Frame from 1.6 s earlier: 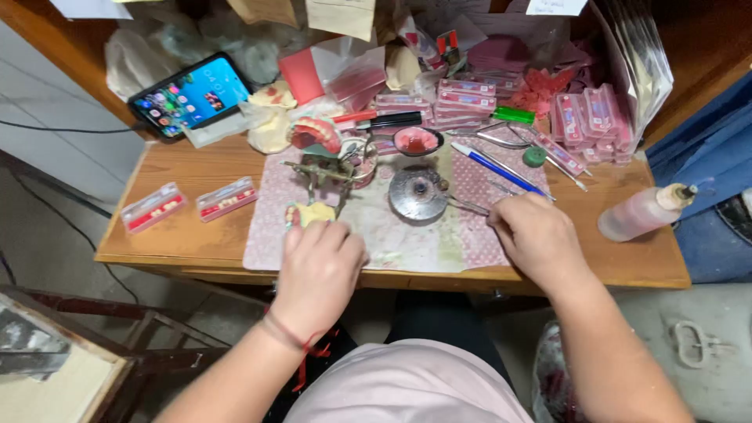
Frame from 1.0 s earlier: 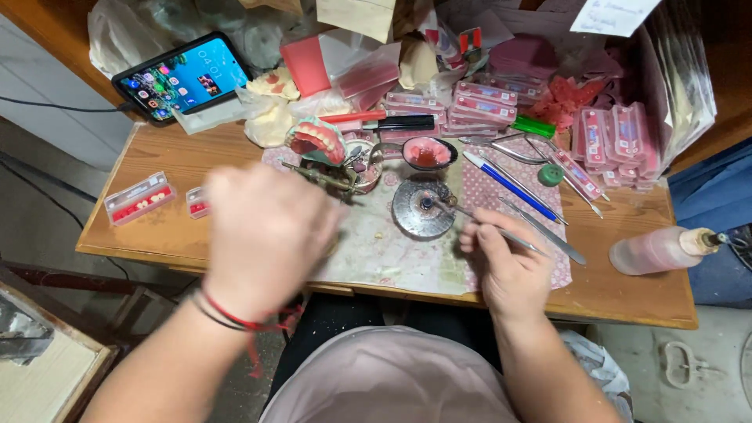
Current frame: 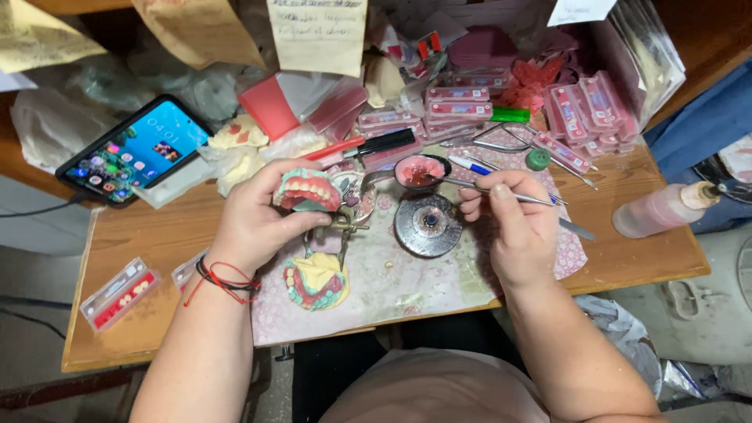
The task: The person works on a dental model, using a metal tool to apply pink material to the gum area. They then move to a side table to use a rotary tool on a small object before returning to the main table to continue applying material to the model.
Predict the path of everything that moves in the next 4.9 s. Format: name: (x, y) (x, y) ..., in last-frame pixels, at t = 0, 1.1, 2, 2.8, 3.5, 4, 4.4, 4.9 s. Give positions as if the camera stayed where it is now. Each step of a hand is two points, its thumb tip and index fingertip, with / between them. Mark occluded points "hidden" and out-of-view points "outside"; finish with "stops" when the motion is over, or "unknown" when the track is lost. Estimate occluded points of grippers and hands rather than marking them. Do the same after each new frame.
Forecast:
dental model on metal articulator: (320, 229) (306, 227) (304, 227) (298, 232) (311, 225) stops
metal wax spatula: (498, 193) (494, 216) (400, 309) (501, 196) (493, 190) (503, 198) (498, 199) (496, 199)
left hand: (328, 219)/(315, 164) (304, 196)/(268, 154) (314, 200)/(265, 148) (312, 201)/(266, 150) (318, 202)/(274, 151) stops
right hand: (495, 186)/(481, 184) (514, 213)/(496, 210) (414, 326)/(399, 317) (513, 191)/(497, 186) (495, 185)/(476, 178) (512, 191)/(494, 191) (509, 192)/(491, 191) (512, 200)/(494, 191)

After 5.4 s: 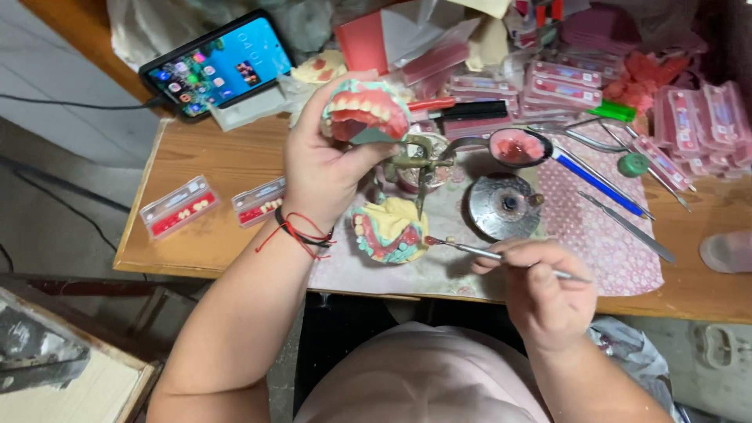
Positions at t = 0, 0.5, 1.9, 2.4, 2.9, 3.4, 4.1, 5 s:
dental model on metal articulator: (388, 168) (387, 169) (401, 197) (405, 210) stops
metal wax spatula: (508, 258) (475, 283) (626, 212) (572, 235) (565, 235) stops
small artificial tooth: (449, 240) (449, 240) (449, 240) (449, 240) (446, 244) (443, 248) (438, 253) hidden
left hand: (400, 146)/(358, 81) (399, 146)/(358, 79) (417, 189)/(423, 128) (420, 197)/(434, 143) (422, 194)/(432, 135) stops
right hand: (535, 270)/(512, 259) (488, 306)/(468, 288) (638, 225)/(614, 210) (584, 240)/(578, 237) (452, 249)/(451, 230) (485, 261)/(474, 257) (433, 261)/(431, 238) (383, 272)/(377, 261)

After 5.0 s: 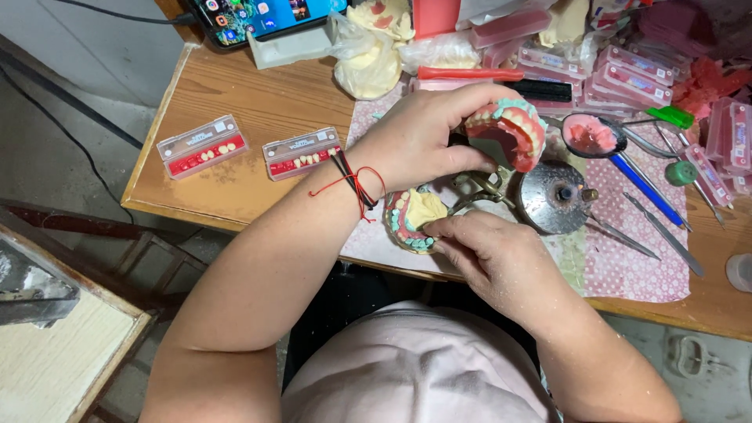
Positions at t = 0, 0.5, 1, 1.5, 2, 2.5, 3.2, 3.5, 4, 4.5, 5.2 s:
right hand: (434, 246)/(427, 234) (430, 247)/(422, 233) (437, 247)/(430, 222) (433, 242)/(429, 240) (433, 246)/(426, 238) (434, 247)/(426, 235) (437, 245)/(430, 232) (434, 245)/(429, 237) (432, 243)/(427, 241) (433, 244)/(427, 241) (617, 238)/(637, 219)

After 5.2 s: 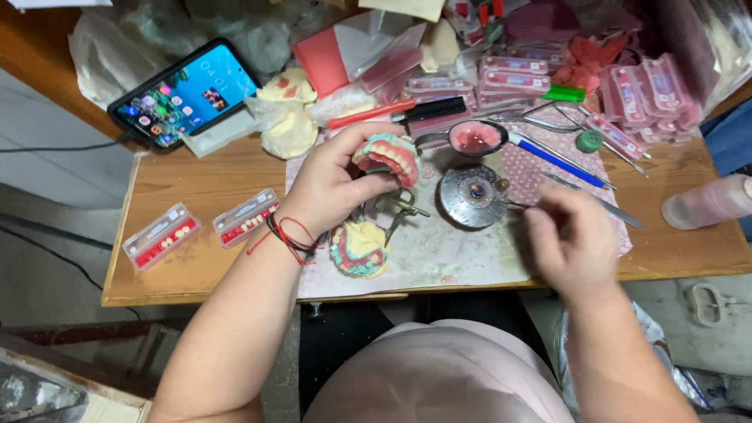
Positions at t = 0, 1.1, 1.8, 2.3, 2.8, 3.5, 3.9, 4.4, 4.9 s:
dental model on metal articulator: (376, 207) (386, 256) (381, 257) (379, 257) (378, 258) (380, 259) (380, 259) (383, 259) (386, 256)
metal wax spatula: (526, 208) (551, 200) (539, 224) (500, 228) (497, 222) (497, 251) (473, 271) (525, 274) (468, 209)
left hand: (398, 182)/(401, 135) (426, 210)/(426, 185) (426, 222)/(425, 196) (428, 228)/(424, 204) (426, 230)/(423, 205) (425, 225)/(421, 213) (423, 227)/(418, 215) (418, 222)/(415, 207) (413, 213)/(406, 199)
right hand: (536, 212)/(545, 191) (549, 193)/(534, 188) (535, 216)/(510, 209) (508, 224)/(487, 225) (501, 215)/(483, 222) (491, 242)/(470, 246) (470, 266)/(453, 261) (516, 259)/(489, 258) (415, 220)/(447, 238)

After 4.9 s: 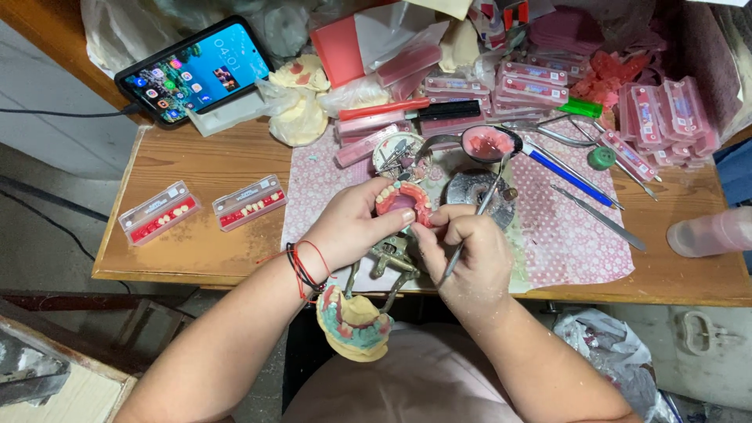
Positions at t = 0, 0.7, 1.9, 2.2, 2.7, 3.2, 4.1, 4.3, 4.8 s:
metal wax spatula: (475, 220) (480, 229) (662, 85) (633, 110) (532, 97) (593, 128) (462, 219) (460, 222) (465, 217)
small piece of pink wax: hidden hidden hidden (571, 107) (482, 140) (458, 165) (412, 215) stops
left hand: (418, 218)/(412, 202) (417, 215)/(412, 200) (404, 217)/(412, 205) (406, 214)/(410, 205) (406, 219)/(409, 207) (409, 217)/(407, 205) (401, 216)/(395, 206) stops
right hand: (419, 226)/(450, 247) (422, 229)/(456, 253) (614, 90)/(657, 76) (578, 97)/(618, 106) (488, 136)/(522, 121) (505, 161)/(562, 172) (411, 218)/(430, 253) (408, 218)/(428, 255) (408, 219)/(434, 250)

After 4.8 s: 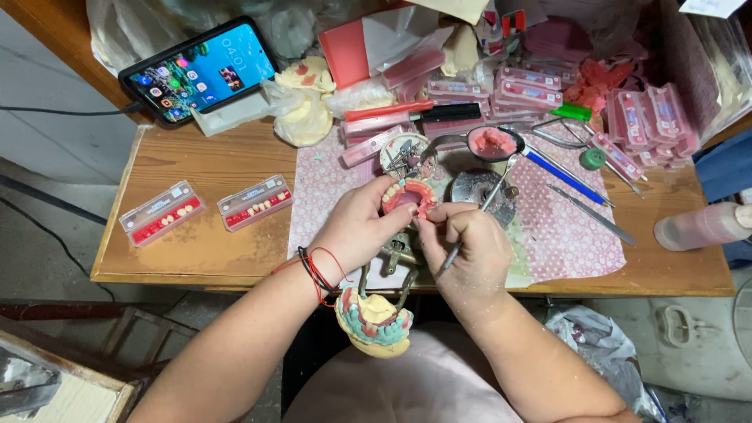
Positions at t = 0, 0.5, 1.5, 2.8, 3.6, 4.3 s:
dental model on metal articulator: (392, 254) (395, 254) (395, 259) (408, 193) (395, 188) (394, 185)
metal wax spatula: (478, 214) (469, 218) (672, 214) (554, 224) (555, 225) (549, 222)
small piece of pink wax: (422, 216) (417, 217) (586, 207) hidden hidden hidden
left hand: (413, 212)/(405, 201) (413, 215)/(407, 201) (417, 212)/(420, 200) (394, 147)/(391, 122) (393, 179)/(377, 122) (101, 216)/(106, 258)
right hand: (421, 217)/(449, 247) (422, 219)/(443, 251) (591, 213)/(637, 248) (559, 228)/(556, 222) (593, 225)/(585, 226) (537, 269)/(529, 263)

